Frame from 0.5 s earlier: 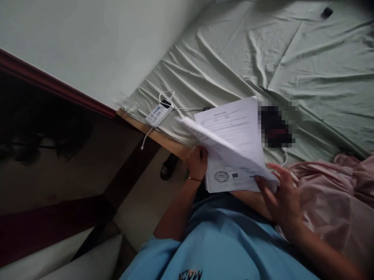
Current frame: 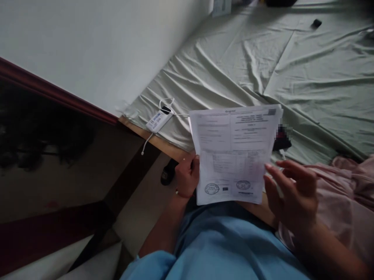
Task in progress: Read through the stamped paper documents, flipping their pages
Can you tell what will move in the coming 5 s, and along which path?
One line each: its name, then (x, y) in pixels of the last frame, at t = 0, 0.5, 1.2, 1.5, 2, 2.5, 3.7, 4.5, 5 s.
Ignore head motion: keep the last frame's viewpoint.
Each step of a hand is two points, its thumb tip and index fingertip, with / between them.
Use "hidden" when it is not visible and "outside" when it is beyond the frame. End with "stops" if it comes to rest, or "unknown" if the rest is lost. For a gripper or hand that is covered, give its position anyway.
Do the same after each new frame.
stamped white paper documents: (233, 156) (226, 165) (228, 168) (233, 170) (231, 175) (234, 184) (238, 192) stops
left hand: (197, 157)/(199, 160) (197, 165)/(198, 172) (196, 164)/(198, 171) (196, 166)/(199, 166) (208, 166)/(213, 164) (216, 167)/(219, 164) (211, 153)/(217, 153) (214, 153)/(220, 153) (218, 153)/(218, 161)
right hand: (268, 180)/(269, 164) (248, 165)/(254, 146) (248, 161)/(241, 155) (254, 162)/(246, 158) (247, 169)/(242, 169) (254, 160)/(256, 150) (219, 143)/(214, 146) (219, 141)/(216, 148) (217, 147)/(211, 146)

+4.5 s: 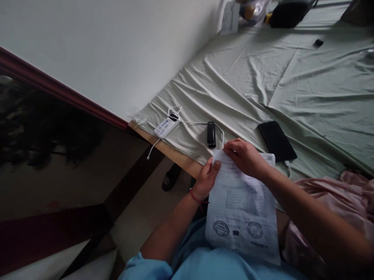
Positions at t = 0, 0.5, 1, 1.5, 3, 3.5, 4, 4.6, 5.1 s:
stamped white paper documents: (243, 204) (244, 202) (241, 202) (239, 191) (239, 185) (239, 192) (231, 171) (238, 167) (238, 167)
left hand: (221, 161)/(226, 161) (224, 161)/(223, 169) (221, 159)/(223, 165) (214, 160)/(216, 164) unknown
right hand: (226, 149)/(222, 156) (223, 155)/(217, 153) (219, 150)/(220, 155) (218, 145)/(220, 147) (218, 142)/(207, 144) (254, 140)/(250, 131) (257, 167)/(252, 167) (266, 162)/(262, 167) (264, 163)/(263, 169)

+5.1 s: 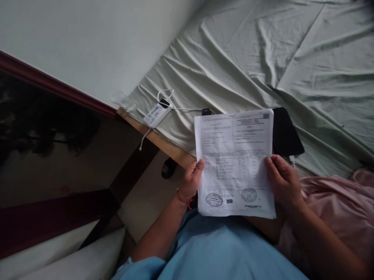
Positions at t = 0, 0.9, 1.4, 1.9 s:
stamped white paper documents: (235, 163) (240, 161) (236, 156) (233, 154)
left hand: (203, 160)/(208, 169) (199, 169)/(205, 170) (202, 155)/(200, 165) (201, 155)/(200, 165)

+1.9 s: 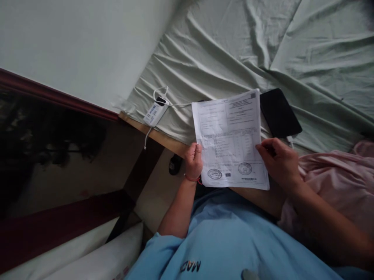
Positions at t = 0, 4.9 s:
stamped white paper documents: (230, 141) (215, 160)

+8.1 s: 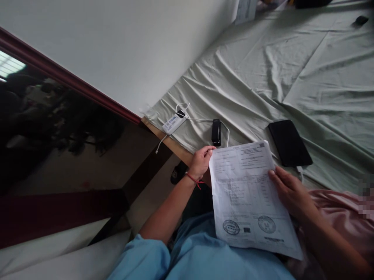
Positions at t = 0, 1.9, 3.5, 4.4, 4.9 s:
stamped white paper documents: (248, 197) hidden (241, 168) (239, 166) (235, 166)
left hand: (214, 150)/(217, 150) (206, 145)/(220, 135) (213, 162)/(213, 173) (209, 159)/(213, 164) (205, 158)/(206, 167)

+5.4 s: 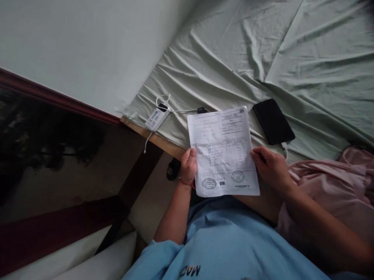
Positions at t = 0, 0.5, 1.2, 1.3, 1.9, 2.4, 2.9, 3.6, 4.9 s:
stamped white paper documents: (223, 152) (225, 153) (229, 149) (228, 150) (229, 149) (229, 150) (230, 150) (235, 142) (235, 151)
left hand: (194, 148)/(198, 157) (197, 148)/(197, 159) (200, 149)/(199, 158) (200, 150)/(198, 159) (202, 151)/(202, 158) (200, 149)/(202, 156) (201, 150)/(203, 156) (206, 150)/(207, 156) (205, 152)/(205, 157)
right hand: (252, 153)/(251, 156) (254, 153)/(253, 156) (255, 151)/(251, 152) (255, 151)/(252, 152) (256, 151)/(255, 151) (256, 152)/(256, 153) (257, 153)/(256, 155) (264, 147)/(262, 148) (261, 147)/(263, 151)

